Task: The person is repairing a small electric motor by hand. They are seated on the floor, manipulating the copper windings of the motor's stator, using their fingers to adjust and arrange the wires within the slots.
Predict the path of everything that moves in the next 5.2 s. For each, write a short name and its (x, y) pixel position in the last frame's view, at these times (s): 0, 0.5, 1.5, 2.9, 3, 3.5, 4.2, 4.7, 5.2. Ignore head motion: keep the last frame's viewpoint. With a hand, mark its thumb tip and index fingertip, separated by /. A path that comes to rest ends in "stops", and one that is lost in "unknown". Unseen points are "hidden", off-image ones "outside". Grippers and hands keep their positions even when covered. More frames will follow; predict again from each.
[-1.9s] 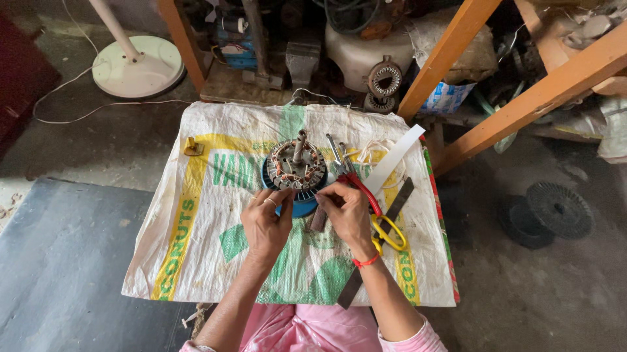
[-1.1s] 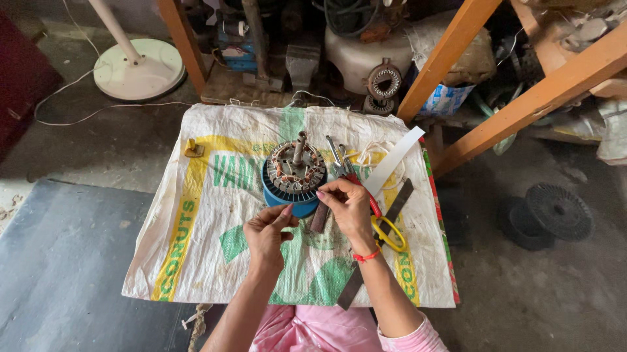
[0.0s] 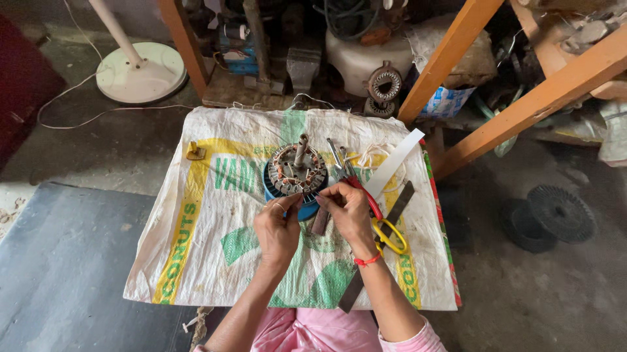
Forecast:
left hand: (296, 201)/(298, 195) (293, 189)/(295, 184) (296, 195)/(297, 190) (301, 183)/(300, 179) (304, 180)/(303, 178) (302, 186)/(301, 172) (297, 192)/(302, 173) (297, 189)/(300, 173) (287, 185)/(295, 171)
right hand: (318, 197)/(321, 196) (319, 191)/(320, 192) (311, 190)/(309, 185) (309, 197)/(308, 190) (308, 199)/(308, 191) (306, 201)/(303, 192) (310, 202)/(304, 194) (315, 182)/(318, 176) (318, 182)/(319, 182)

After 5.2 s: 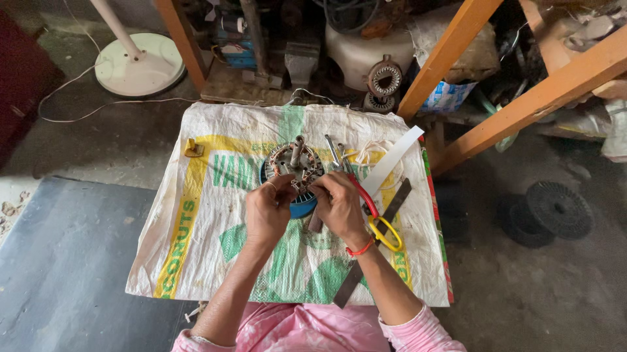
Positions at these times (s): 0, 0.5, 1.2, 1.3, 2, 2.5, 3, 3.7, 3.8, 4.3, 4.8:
left hand: (285, 189)/(293, 175) (288, 194)/(292, 185) (284, 193)/(295, 189) (282, 197)/(295, 190) (285, 195)/(294, 190) (286, 193)/(294, 191) (280, 192)/(290, 188) (279, 204)/(293, 190) (282, 213)/(292, 190) (292, 219)/(291, 187) (296, 217)/(292, 189)

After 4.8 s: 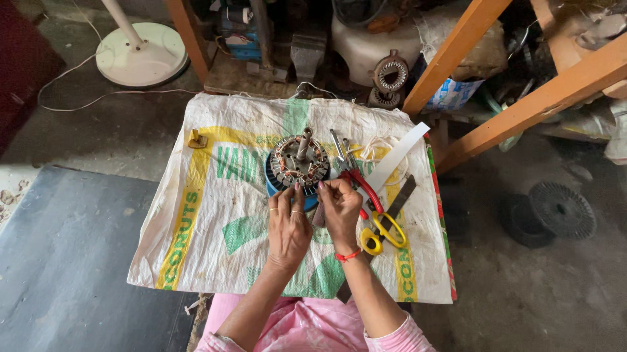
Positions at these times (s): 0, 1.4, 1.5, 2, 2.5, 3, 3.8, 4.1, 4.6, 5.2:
left hand: (299, 211)/(296, 183) (295, 187)/(294, 198) (295, 186)/(293, 198) (298, 187)/(298, 191) (292, 184)/(291, 191) (293, 185)/(292, 192) (296, 190)/(296, 193) (245, 178)/(251, 184) (245, 177)/(243, 178) (245, 179)/(242, 182)
right hand: (321, 185)/(320, 189) (320, 185)/(320, 190) (319, 184)/(319, 189) (320, 185)/(321, 189) (319, 184)/(319, 188) (319, 184)/(320, 188) (321, 182)/(323, 189) (307, 194)/(311, 201) (332, 200)/(336, 205) (341, 190)/(342, 189)

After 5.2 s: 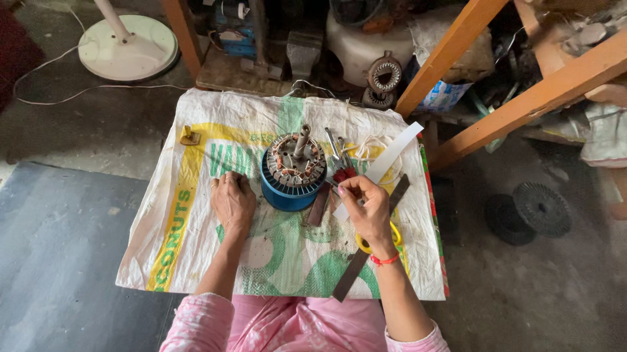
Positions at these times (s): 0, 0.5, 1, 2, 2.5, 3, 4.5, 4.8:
left hand: (243, 178)/(240, 180) (242, 180)/(239, 181) (240, 187)/(236, 189) (321, 233)/(312, 219) (294, 209)/(296, 216) (280, 191)/(282, 196) (296, 192)/(295, 193) (295, 197)/(292, 192)
right hand: (342, 188)/(343, 187) (373, 195)/(367, 192) (352, 240)/(352, 226) (325, 216)/(325, 215) (317, 203)/(312, 207) (318, 191)/(321, 196) (323, 190)/(317, 187) (322, 189)/(319, 185)

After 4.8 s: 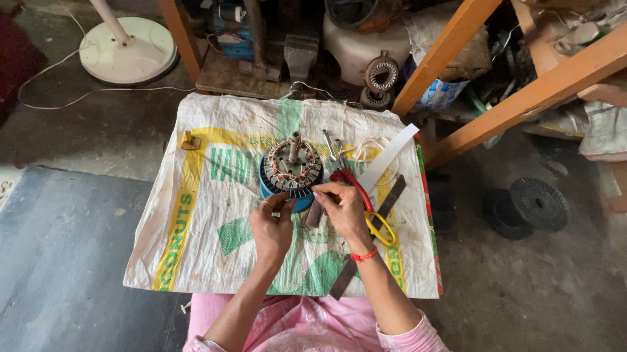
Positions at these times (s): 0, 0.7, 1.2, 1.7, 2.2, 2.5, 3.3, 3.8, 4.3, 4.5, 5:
left hand: (290, 202)/(287, 196) (292, 199)/(290, 191) (294, 193)/(294, 187) (290, 188)/(289, 175) (295, 195)/(291, 170) (296, 198)/(292, 173) (288, 198)/(296, 170) (292, 191)/(294, 179) (292, 192)/(296, 179) (290, 198)/(297, 182) (279, 152)/(279, 133)
right hand: (316, 194)/(314, 189) (311, 189)/(314, 188) (318, 185)/(315, 184) (316, 184)/(313, 181) (312, 191)/(307, 184) (313, 191)/(308, 184) (307, 192)/(305, 187) (309, 196)/(309, 191) (299, 209)/(305, 182) (300, 209)/(304, 189) (308, 200)/(310, 193)

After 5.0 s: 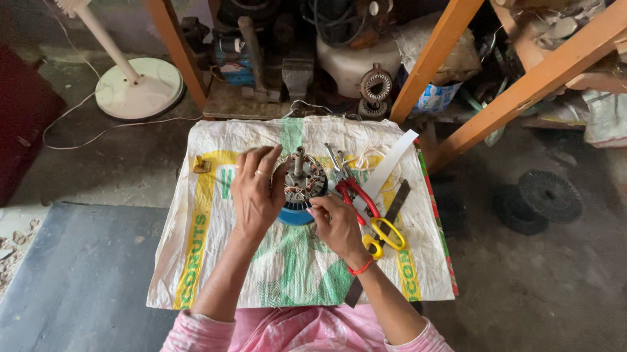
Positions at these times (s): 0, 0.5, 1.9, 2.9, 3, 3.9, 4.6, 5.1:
motor stator with copper windings and shaft: (298, 178) (298, 178) (305, 162) (304, 170) (304, 168) (301, 174) stops
left hand: (280, 166)/(277, 148) (271, 167)/(269, 150) (315, 178)/(266, 137) (314, 182)/(276, 155) (311, 182)/(275, 155) (307, 205)/(254, 172) (287, 209)/(270, 194) (291, 206)/(283, 187)
right hand: (311, 208)/(312, 201) (326, 202)/(322, 200) (336, 212)/(334, 206) (331, 218)/(331, 204) (325, 201)/(334, 176) (299, 204)/(294, 146) (304, 211)/(286, 147) (303, 205)/(286, 148)

